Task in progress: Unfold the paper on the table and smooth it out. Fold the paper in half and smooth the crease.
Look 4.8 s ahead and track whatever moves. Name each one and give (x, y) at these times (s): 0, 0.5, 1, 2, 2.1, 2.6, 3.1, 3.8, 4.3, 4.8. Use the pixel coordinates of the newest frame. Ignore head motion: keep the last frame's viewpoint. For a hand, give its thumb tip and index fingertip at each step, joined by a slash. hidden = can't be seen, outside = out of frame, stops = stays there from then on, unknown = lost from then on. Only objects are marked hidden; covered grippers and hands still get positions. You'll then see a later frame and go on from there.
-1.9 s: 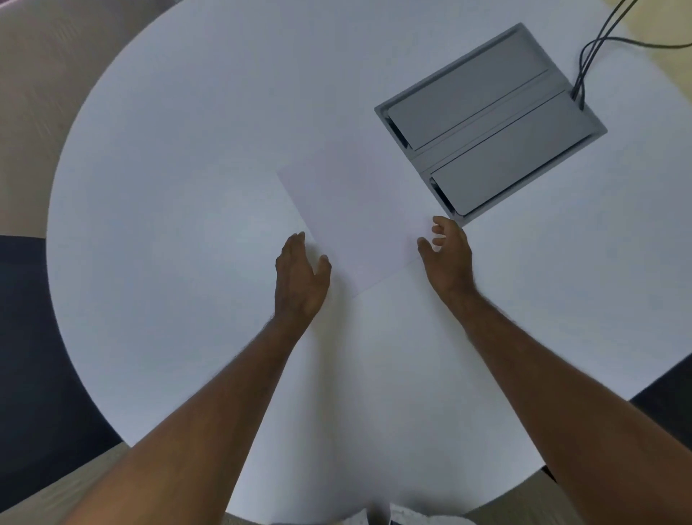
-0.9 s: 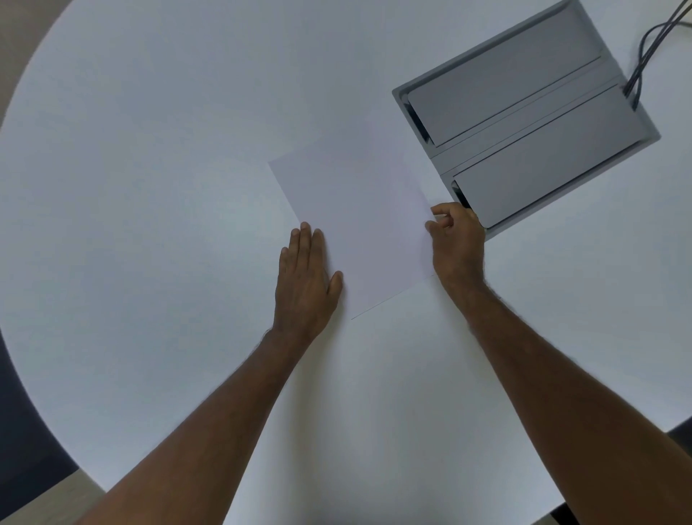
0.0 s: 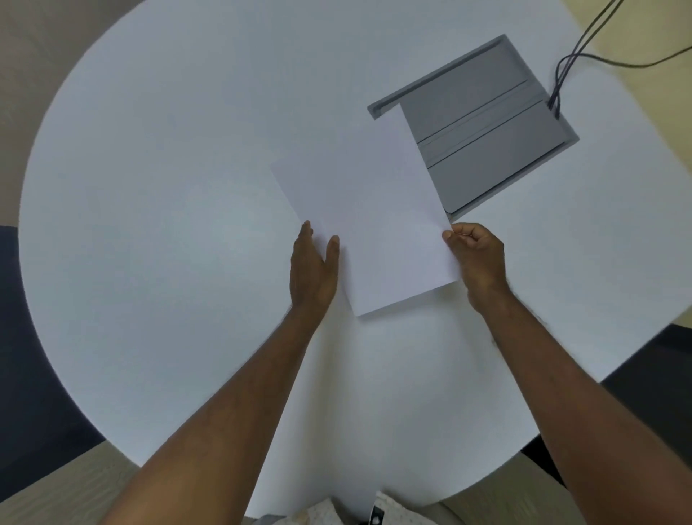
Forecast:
white paper sheet: (373, 211) (465, 285) (520, 315) (532, 306) (532, 306) (538, 297) stops
white paper sheet: hidden (344, 205) (344, 205) (344, 205) (344, 205) (344, 205) (344, 205) (352, 203) (350, 208) (331, 251)
left hand: (332, 238)/(306, 225) (410, 307)/(416, 312) (482, 329)/(489, 333) (508, 331)/(501, 304) (509, 331)/(501, 305) (471, 320)/(454, 294) (359, 282)/(341, 258) (343, 267)/(325, 238) (328, 261)/(302, 240) (278, 286)/(283, 294)
right hand: (446, 234)/(447, 231) (548, 303)/(551, 300) (579, 334)/(586, 311) (579, 335)/(595, 307) (579, 335)/(595, 307) (550, 309)/(554, 294) (436, 252)/(438, 235) (413, 222)/(416, 208) (414, 236)/(416, 228) (385, 310)/(390, 304)

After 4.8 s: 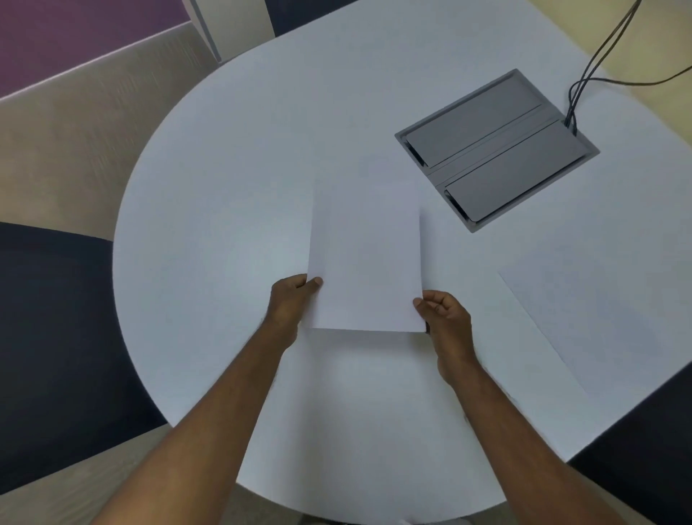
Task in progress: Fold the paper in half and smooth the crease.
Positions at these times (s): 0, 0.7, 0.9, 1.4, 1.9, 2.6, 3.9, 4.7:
white paper sheet: (365, 254) (254, 296) (245, 289) (233, 285) stops
left hand: (319, 281)/(324, 288) (202, 283)/(188, 296) (191, 273)/(182, 275) (186, 303)/(178, 277) (185, 302)/(177, 275) (301, 281)/(293, 258) (372, 265)/(367, 242) (373, 270)/(375, 246)
right hand: (416, 303)/(421, 297) (281, 337)/(293, 308) (263, 335)/(285, 304) (241, 332)/(268, 305) (240, 330)/(267, 303) (361, 291)/(373, 274) (419, 232)/(434, 228) (408, 226)/(427, 225)

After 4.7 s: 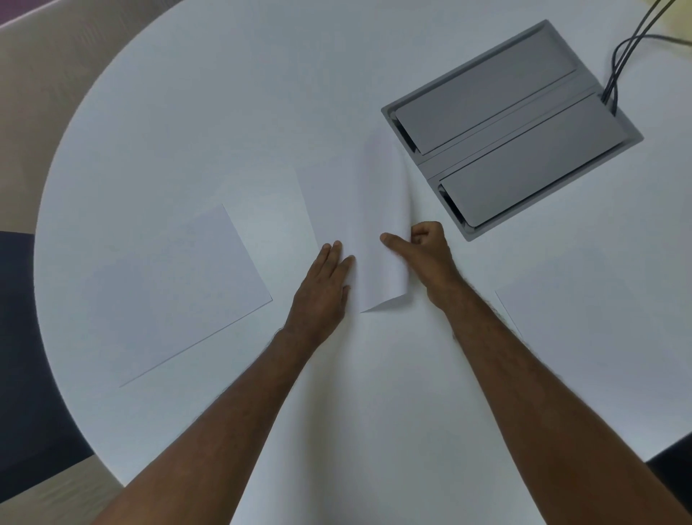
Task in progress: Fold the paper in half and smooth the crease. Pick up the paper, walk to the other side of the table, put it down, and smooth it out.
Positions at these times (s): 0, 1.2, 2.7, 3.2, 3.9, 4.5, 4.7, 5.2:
white paper sheet: (359, 222) (78, 501) outside outside outside outside outside outside
left hand: (342, 285)/(346, 255) outside outside outside outside outside outside outside
right hand: (384, 235)/(411, 232) outside outside outside outside outside outside outside

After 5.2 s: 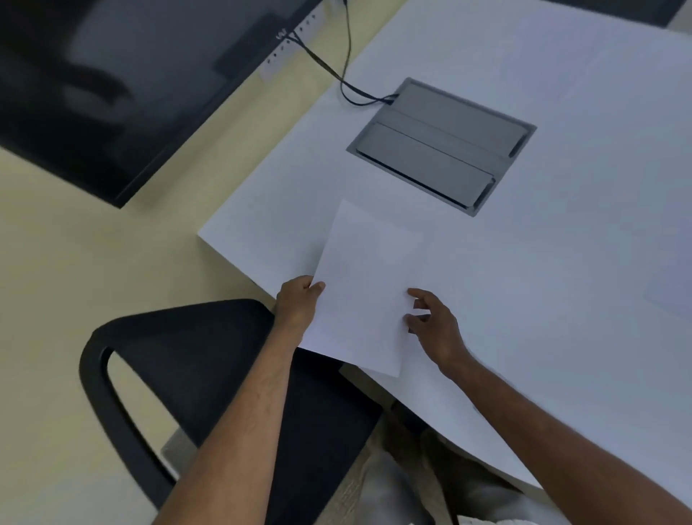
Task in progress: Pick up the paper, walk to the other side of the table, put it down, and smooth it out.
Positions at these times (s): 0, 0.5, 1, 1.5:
white paper sheet: (363, 288) (358, 280) (360, 271) (360, 272)
left hand: (320, 284)/(320, 301) (324, 273)/(320, 280) (327, 275)/(324, 255) (324, 279)/(325, 258)
right hand: (409, 316)/(407, 293) (384, 320)/(395, 293) (373, 309)/(387, 284) (369, 304)/(385, 280)

